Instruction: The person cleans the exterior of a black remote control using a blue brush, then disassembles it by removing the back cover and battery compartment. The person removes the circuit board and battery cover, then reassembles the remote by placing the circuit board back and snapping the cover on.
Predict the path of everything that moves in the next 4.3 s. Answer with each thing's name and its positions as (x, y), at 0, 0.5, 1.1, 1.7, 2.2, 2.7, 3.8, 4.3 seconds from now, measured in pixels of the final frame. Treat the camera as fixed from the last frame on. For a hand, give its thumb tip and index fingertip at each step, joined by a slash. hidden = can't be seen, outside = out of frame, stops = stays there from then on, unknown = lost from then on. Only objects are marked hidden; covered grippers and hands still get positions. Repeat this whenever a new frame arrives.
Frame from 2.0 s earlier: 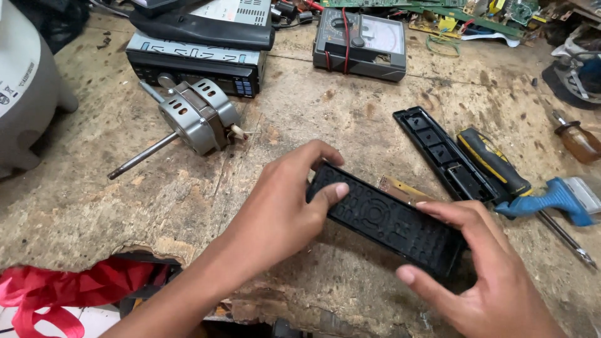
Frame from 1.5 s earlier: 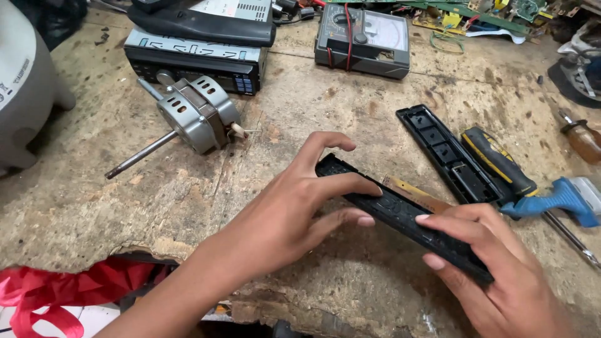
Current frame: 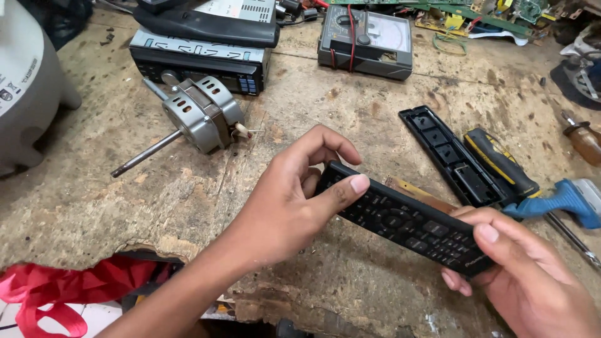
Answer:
black remote front shell with keypad: (406, 222) (406, 220) (402, 208) (398, 204) (394, 204) (397, 202) (410, 207) (416, 203)
left hand: (364, 179)/(358, 165) (349, 165)/(336, 189) (337, 167)/(330, 178) (325, 158)/(317, 172) (322, 153)/(322, 166) (328, 153)/(317, 188) (339, 173)/(335, 207) (344, 172)/(325, 191)
right hand: (479, 230)/(449, 234) (485, 220)/(452, 237) (485, 212)/(467, 216) (485, 210)/(463, 216) (482, 213)/(461, 219) (485, 210)/(465, 208) (499, 208)/(470, 206) (507, 206)/(483, 208)

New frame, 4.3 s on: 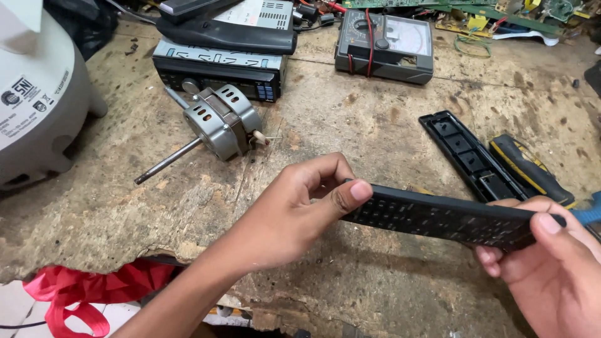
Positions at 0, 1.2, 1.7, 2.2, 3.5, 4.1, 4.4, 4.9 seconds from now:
black remote front shell with keypad: (441, 216) (451, 215) (450, 214) (444, 220) (433, 222) (435, 228) (442, 229) (439, 259)
left hand: (367, 185)/(347, 203) (362, 187)/(362, 196) (363, 190)/(361, 197) (365, 199)/(351, 206) (354, 182)/(348, 191) (355, 185)/(348, 194) (364, 202)/(359, 206) (395, 281)/(415, 248)
right hand: (540, 221)/(513, 221) (548, 227)/(518, 220) (540, 230)/(512, 223) (530, 231)/(502, 226) (541, 236)/(505, 231) (541, 250)/(483, 235) (547, 251)/(489, 238) (533, 294)/(467, 247)

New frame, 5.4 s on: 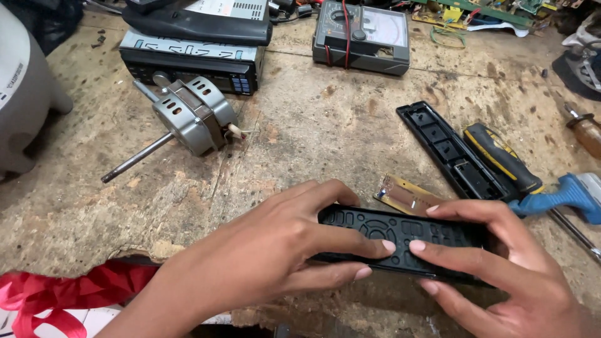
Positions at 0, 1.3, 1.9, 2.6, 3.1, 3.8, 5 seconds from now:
black remote front shell with keypad: (406, 242) (394, 256) (394, 245) (364, 249) (370, 260) (369, 264) (392, 257)
green and brown remote circuit board: (418, 201) (418, 201) (418, 201) (446, 219) (444, 219) (443, 221) (433, 212)
black remote back cover: (448, 152) (448, 152) (448, 152) (448, 152) (448, 152) (448, 152) (463, 154)
left hand: (361, 272)/(388, 249) (370, 285)/(358, 250) (355, 223)/(334, 208) (302, 215)/(315, 200) (326, 232)/(312, 210) (320, 275)/(332, 215) (341, 276)/(345, 212)
right hand: (426, 279)/(416, 243) (416, 294)/(387, 254) (418, 285)/(413, 214) (446, 237)/(451, 198) (456, 242)/(467, 216) (492, 212)/(482, 211) (485, 194)/(490, 170)

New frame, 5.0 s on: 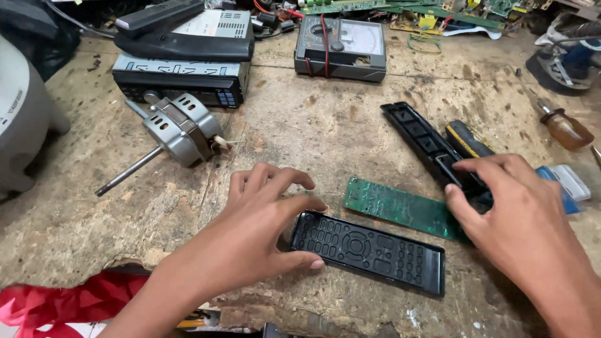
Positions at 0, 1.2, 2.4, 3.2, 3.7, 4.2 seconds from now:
black remote front shell with keypad: (368, 252) (366, 268) (364, 255) (354, 245) (342, 236) (342, 236)
green and brown remote circuit board: (409, 210) (409, 210) (409, 210) (382, 257) (388, 247) (426, 213)
black remote back cover: (434, 152) (385, 233) (438, 165) stops
left hand: (321, 272)/(324, 211) (312, 248)/(314, 199) (297, 270)/(309, 215) (299, 278)/(307, 222) (313, 291)/(325, 209) (338, 267)/(347, 240)
right hand: (457, 189)/(460, 166) (447, 266)/(439, 217) (459, 219)/(469, 189) (440, 244)/(444, 257) (445, 255)/(460, 266) (480, 232)/(525, 174)

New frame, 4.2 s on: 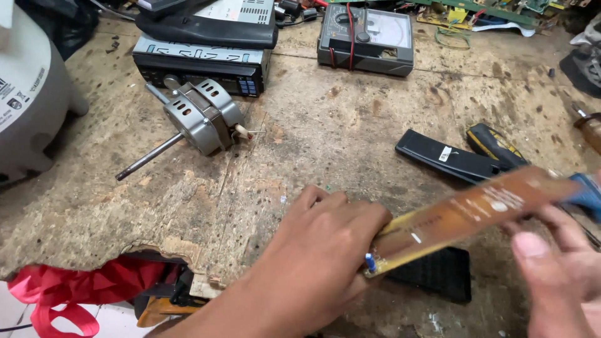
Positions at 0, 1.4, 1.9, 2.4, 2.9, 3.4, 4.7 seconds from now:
black remote front shell with keypad: (423, 272) (403, 274) (395, 274) (392, 268) (370, 250) (390, 266) (390, 266)
green and brown remote circuit board: (467, 217) (407, 259) (398, 256) (394, 253) (379, 245) (422, 239) (444, 235)
left hand: (365, 268)/(377, 240) (306, 264)/(313, 218) (309, 265)/(315, 217) (311, 252)/(329, 201) (350, 249)/(347, 189) (414, 263)/(423, 217) (422, 219)/(411, 183)
right hand: (521, 240)/(576, 181) (426, 290)/(416, 236) (418, 288)/(409, 230) (421, 293)/(415, 229) (420, 322)/(409, 301) (482, 307)/(474, 296) (475, 278)/(486, 219)

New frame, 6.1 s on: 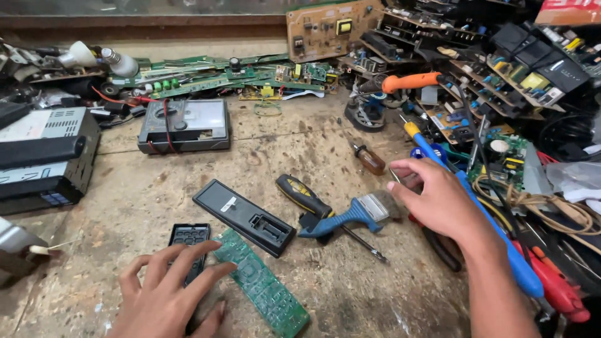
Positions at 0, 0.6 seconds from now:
right hand: (389, 190)/(385, 170) (434, 162)/(438, 154)

